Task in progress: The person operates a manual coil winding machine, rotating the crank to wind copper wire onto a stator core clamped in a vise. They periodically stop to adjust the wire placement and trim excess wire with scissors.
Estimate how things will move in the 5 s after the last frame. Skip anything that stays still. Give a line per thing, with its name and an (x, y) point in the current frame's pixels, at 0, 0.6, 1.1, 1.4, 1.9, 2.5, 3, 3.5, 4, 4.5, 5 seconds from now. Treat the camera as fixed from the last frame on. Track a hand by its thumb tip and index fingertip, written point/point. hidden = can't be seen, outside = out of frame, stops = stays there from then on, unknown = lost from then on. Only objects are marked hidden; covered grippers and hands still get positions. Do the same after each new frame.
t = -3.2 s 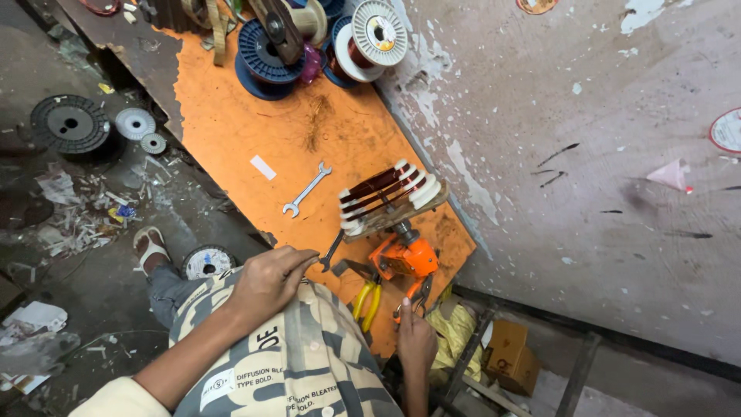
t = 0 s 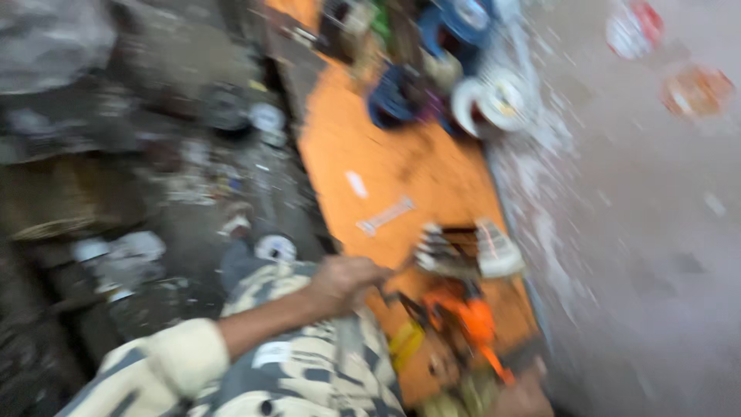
orange crank handle: (499, 367) (508, 364) (507, 347) (497, 333) (449, 345) (482, 375) (514, 350) (497, 342) (449, 351) (481, 377) (512, 355)
white stepped coil former with copper windings: (465, 250) (461, 259) (447, 273) (455, 272) (459, 262) (459, 265) (455, 267) (470, 267) (469, 264) (458, 265) (453, 269)
left hand: (369, 286)/(387, 276) (370, 288)/(387, 277) (370, 291)/(387, 279) (377, 288)/(394, 279) stops
right hand: (545, 362)/(527, 386) (551, 354)/(531, 372) (538, 322)/(526, 345) (509, 304)/(499, 327) (455, 320)/(440, 326) (519, 378)/(492, 399) (554, 330)/(535, 355) (479, 306)/(477, 312) (459, 337)/(436, 356) (515, 380)/(490, 407) (553, 334)/(538, 357)

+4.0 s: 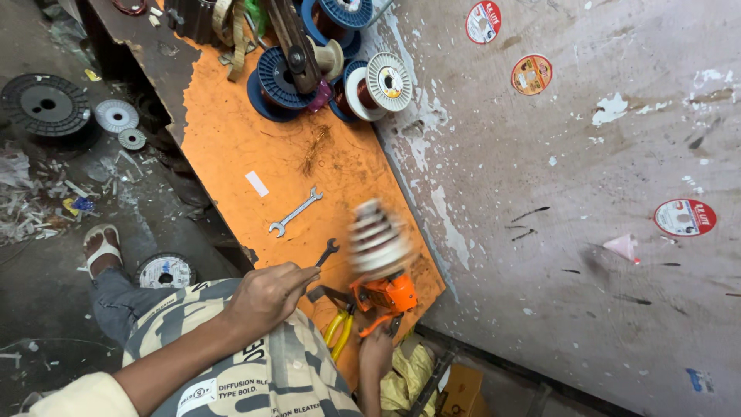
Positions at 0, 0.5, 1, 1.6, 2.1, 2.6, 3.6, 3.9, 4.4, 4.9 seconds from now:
orange crank handle: (375, 326) (406, 339) (427, 312) (393, 313) (381, 335) (424, 329) (373, 317) (378, 334) (424, 328) (418, 296)
white stepped coil former with copper windings: (379, 241) (368, 244) (364, 249) (373, 238) (376, 235) (371, 246) (383, 235) (371, 240) (367, 248) (373, 242)
right hand: (382, 310)/(364, 334) (434, 332)/(418, 362) (455, 284)/(446, 307) (388, 286)/(389, 286) (390, 329)/(372, 358) (458, 311)/(444, 333) (379, 296)/(371, 296) (383, 326)/(365, 350) (456, 312)/(446, 332) (418, 277)/(420, 272)

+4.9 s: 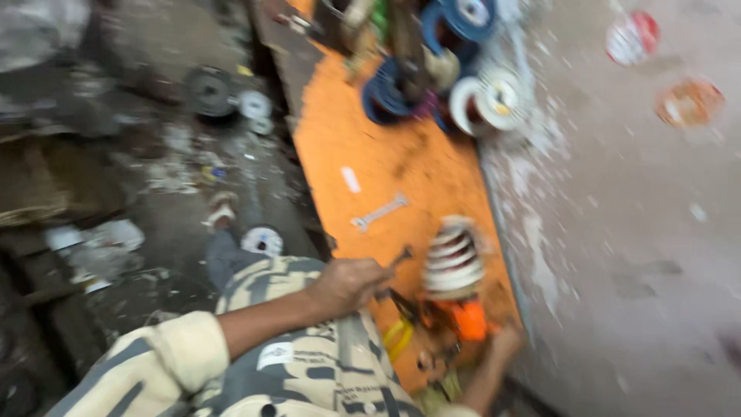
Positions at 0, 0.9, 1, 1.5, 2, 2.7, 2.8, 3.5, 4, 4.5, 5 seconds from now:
orange crank handle: (492, 329) (441, 357) (450, 362) (494, 364) (493, 336) (495, 331) (493, 332) (494, 329) (491, 331) (496, 343) (503, 349)
left hand: (384, 288)/(391, 276) (384, 281)/(397, 272) (383, 281)/(396, 271) (380, 285)/(393, 277) (384, 284)/(398, 274) (373, 288)/(391, 279) (373, 289)/(391, 279) (375, 288)/(393, 280) (339, 295)/(357, 282) (205, 286)/(206, 276) (172, 277)/(164, 276)
right hand: (496, 309)/(500, 304) (449, 353)/(425, 371) (460, 359)/(437, 389) (536, 355)/(518, 375) (520, 311)/(503, 325) (516, 310)/(501, 325) (517, 310)/(504, 325) (509, 306)/(492, 323) (515, 306)/(501, 323) (534, 326)/(516, 344) (546, 334)/(526, 350)

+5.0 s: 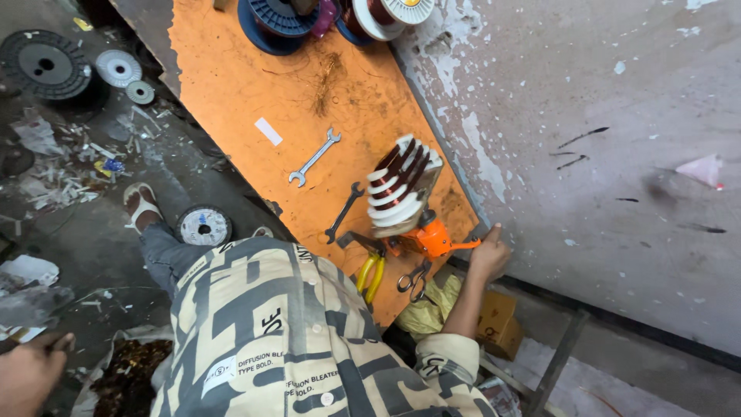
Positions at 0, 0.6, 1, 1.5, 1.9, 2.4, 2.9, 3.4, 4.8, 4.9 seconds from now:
orange crank handle: (465, 246) (468, 246) (467, 247) (477, 248) (526, 278) stops
thin copper wire strand: hidden hidden hidden hidden hidden hidden (294, 280) (330, 244) (330, 235) (347, 219)
left hand: (97, 306)/(88, 308) (116, 325)/(107, 325) (109, 321)/(92, 316) (87, 328)/(74, 314) (90, 316)/(78, 301) (204, 214)/(198, 204) (275, 279)/(279, 272) (336, 232)/(345, 232) (323, 202)/(342, 214) (344, 191)/(368, 206)
right hand: (499, 220)/(485, 239) (499, 220)/(485, 238) (498, 221)/(484, 242) (502, 226)/(491, 238) (310, 267)/(315, 238) (294, 265)/(281, 264) (348, 264)/(341, 236) (288, 288)/(285, 283) (315, 274)/(299, 266) (295, 291)/(283, 284)

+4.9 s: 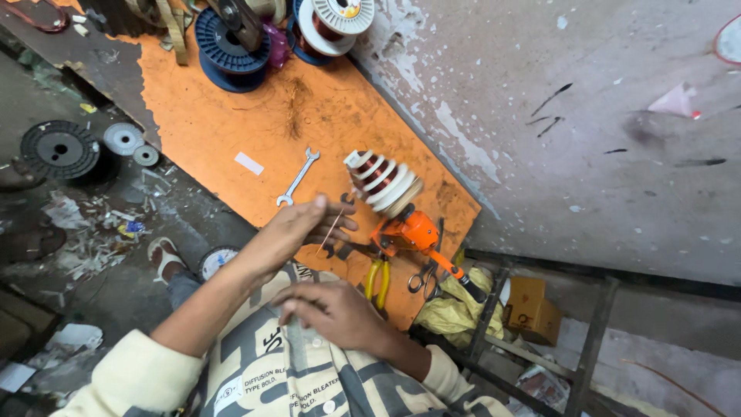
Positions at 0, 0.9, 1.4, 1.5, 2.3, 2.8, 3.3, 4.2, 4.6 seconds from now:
orange crank handle: (450, 268) (450, 268) (450, 268) (450, 268) (450, 268) (422, 267) (421, 273) (445, 251) (457, 241)
thin copper wire strand: (331, 229) (318, 233) (325, 227) (327, 226) (339, 216) hidden hidden hidden hidden
left hand: (320, 202)/(349, 213) (318, 172)/(336, 180) (284, 315)/(295, 316) (289, 292)/(297, 293) (336, 206)/(352, 207) (316, 260)/(325, 248) (303, 255)/(309, 256) (315, 256)/(319, 251) (313, 253)/(317, 250)
right hand: (294, 307)/(283, 303) (285, 330)/(270, 325) (335, 277)/(318, 257) (366, 256)/(341, 237) (260, 323)/(247, 320) (405, 290)/(429, 267) (406, 290)/(423, 295) (459, 252)/(471, 267) (474, 224)/(481, 250)

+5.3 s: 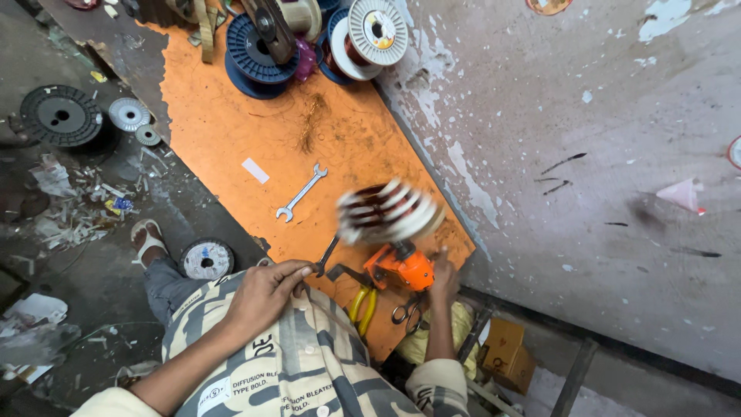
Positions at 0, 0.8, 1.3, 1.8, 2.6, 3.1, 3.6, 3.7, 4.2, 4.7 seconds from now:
orange crank handle: (434, 264) (403, 285) (397, 298) (420, 310) (453, 272) (427, 282) (400, 304) (404, 309) (448, 296) (447, 265)
right hand: (445, 238)/(432, 260) (403, 258)/(409, 249) (405, 284)/(390, 306) (444, 308)/(429, 335) (483, 246)/(472, 264) (408, 244)/(413, 249) (406, 297)/(393, 317) (416, 303)/(400, 325) (484, 285)/(469, 300) (467, 236)/(456, 252)

